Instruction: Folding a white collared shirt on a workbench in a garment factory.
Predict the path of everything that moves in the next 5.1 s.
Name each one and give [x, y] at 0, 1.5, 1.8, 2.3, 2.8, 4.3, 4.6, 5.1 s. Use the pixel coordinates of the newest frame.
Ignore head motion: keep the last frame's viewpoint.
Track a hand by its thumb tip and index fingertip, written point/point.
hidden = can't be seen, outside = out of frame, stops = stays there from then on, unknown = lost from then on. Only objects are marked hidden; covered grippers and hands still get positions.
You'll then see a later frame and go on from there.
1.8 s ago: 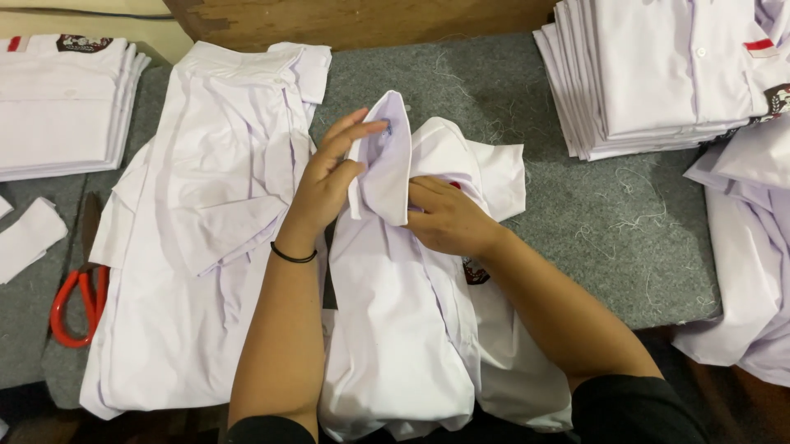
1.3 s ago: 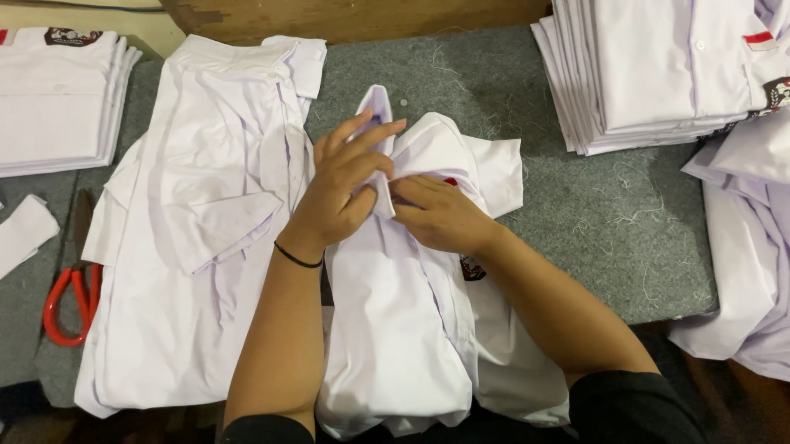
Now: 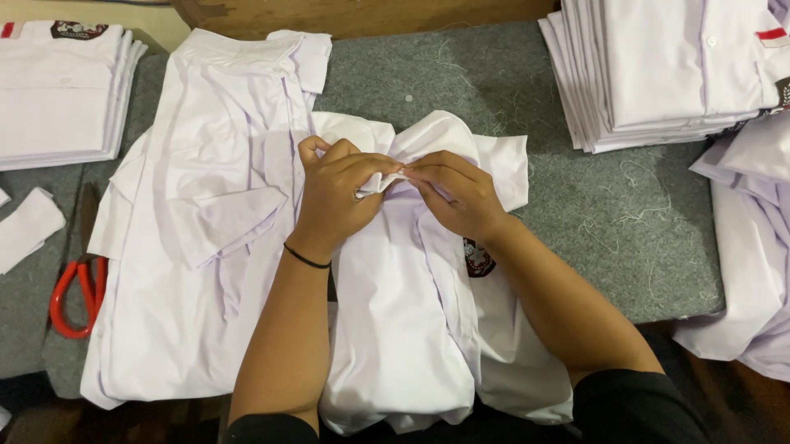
left hand: [388, 173]/[397, 174] [393, 176]/[399, 177] [395, 175]/[399, 177] [404, 174]/[402, 170] [406, 171]/[407, 157] [398, 166]/[406, 168] [382, 161]/[402, 166] [396, 159]/[400, 165]
right hand: [407, 174]/[402, 171] [417, 166]/[417, 167] [421, 162]/[419, 165] [422, 164]/[419, 171] [415, 167]/[416, 159] [416, 165]/[409, 155] [408, 170]/[403, 157] [407, 171]/[405, 157]

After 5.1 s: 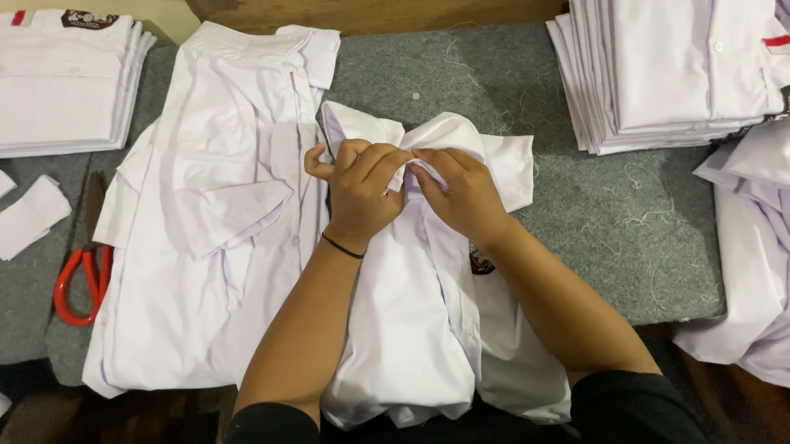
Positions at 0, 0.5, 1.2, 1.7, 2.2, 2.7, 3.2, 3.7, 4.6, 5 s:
white collared shirt with chest badge: [425, 263] [427, 259] [424, 263] [428, 263] [429, 262] [429, 260] [421, 264] [423, 263] [426, 245] [435, 243]
left hand: [403, 155]/[407, 160] [393, 171]/[405, 166] [400, 161]/[405, 165] [409, 161]/[407, 162] [404, 158]/[411, 160] [406, 168]/[406, 163] [411, 164]/[404, 165] [398, 163]/[409, 166] [380, 98]/[369, 91] [441, 142]/[409, 115]
right hand: [414, 166]/[412, 152] [413, 169]/[409, 156] [413, 165]/[408, 157] [418, 168]/[411, 160] [420, 167]/[414, 160] [417, 167]/[413, 151] [415, 169]/[413, 160] [417, 168]/[415, 160] [411, 180]/[418, 184] [426, 169]/[435, 164]

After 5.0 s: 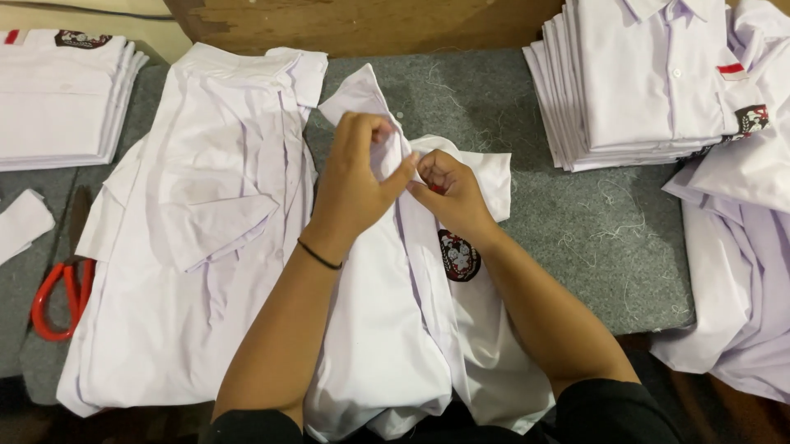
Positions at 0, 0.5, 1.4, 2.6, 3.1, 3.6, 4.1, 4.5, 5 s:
left hand: [420, 156]/[390, 131] [380, 195]/[376, 193] [383, 192]/[385, 193] [377, 197]/[379, 202] [378, 199]/[381, 200] [383, 196]/[383, 201] stops
right hand: [409, 182]/[418, 177] [413, 209]/[417, 202] [407, 208]/[415, 208] [401, 202]/[403, 197] [403, 187]/[404, 200] [406, 185]/[405, 198] [403, 200]/[405, 199] stops

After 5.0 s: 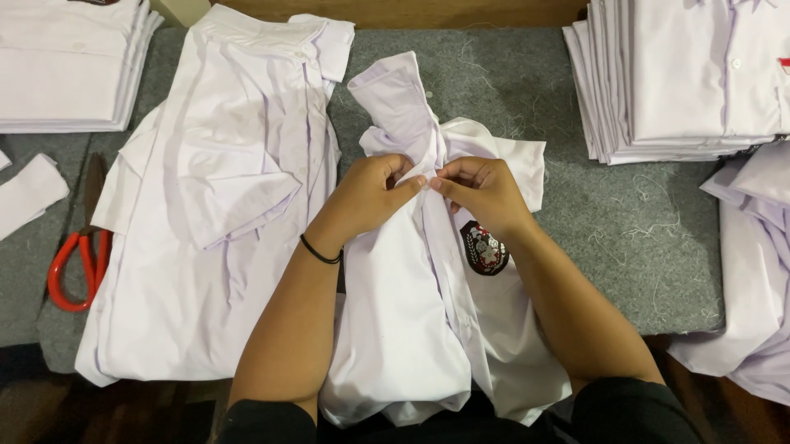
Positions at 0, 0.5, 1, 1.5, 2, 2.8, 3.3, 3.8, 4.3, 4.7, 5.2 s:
left hand: [413, 179]/[412, 187] [415, 178]/[414, 184] [417, 179]/[412, 186] [414, 183]/[411, 189] [415, 182]/[412, 187] [420, 186]/[400, 186] [423, 188]/[444, 165] [429, 177]/[424, 177] [430, 174]/[420, 185] [431, 177]/[422, 178] [429, 169]/[424, 174]

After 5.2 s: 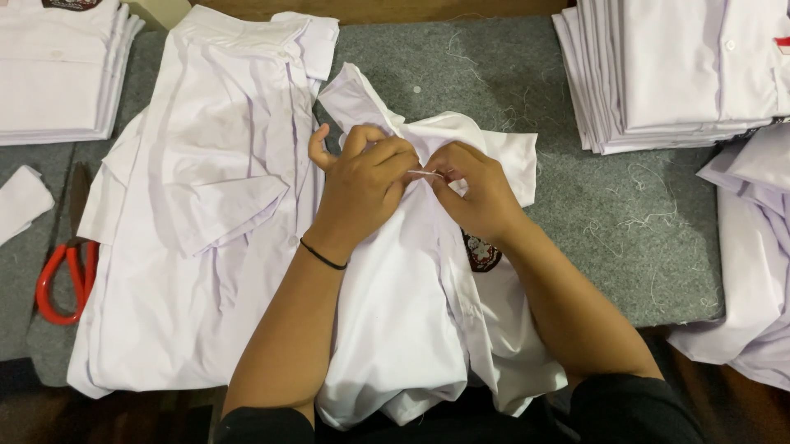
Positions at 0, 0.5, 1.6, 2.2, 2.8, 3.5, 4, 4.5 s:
white collared shirt with chest badge: [432, 247] [425, 243] [448, 214] [437, 224] [433, 228] [427, 216] stops
left hand: [415, 166]/[410, 171] [367, 122]/[366, 107] outside [433, 169]/[427, 157] [411, 201]/[405, 197] [419, 192]/[414, 191] stops
right hand: [430, 174]/[428, 168] [416, 219]/[426, 213] [448, 208]/[485, 196] [449, 187]/[454, 178] [431, 187]/[436, 179] [432, 182]/[433, 184] [420, 206]/[424, 195] [430, 195]/[432, 186]

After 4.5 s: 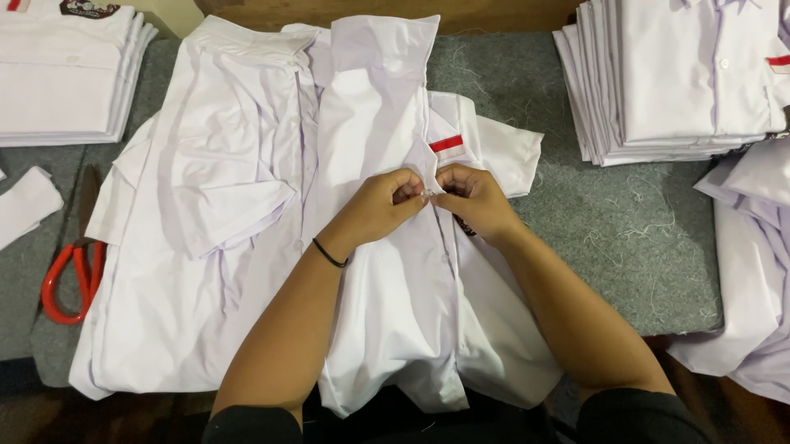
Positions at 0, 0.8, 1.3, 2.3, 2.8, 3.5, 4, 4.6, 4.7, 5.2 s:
left hand: [421, 200]/[421, 198] [419, 202]/[423, 201] [425, 201]/[423, 196] [417, 197]/[415, 194] [417, 197]/[418, 200] [420, 187]/[421, 187] [420, 184]/[420, 185] [419, 180]/[427, 187] [419, 177]/[426, 185] [425, 174]/[431, 186]

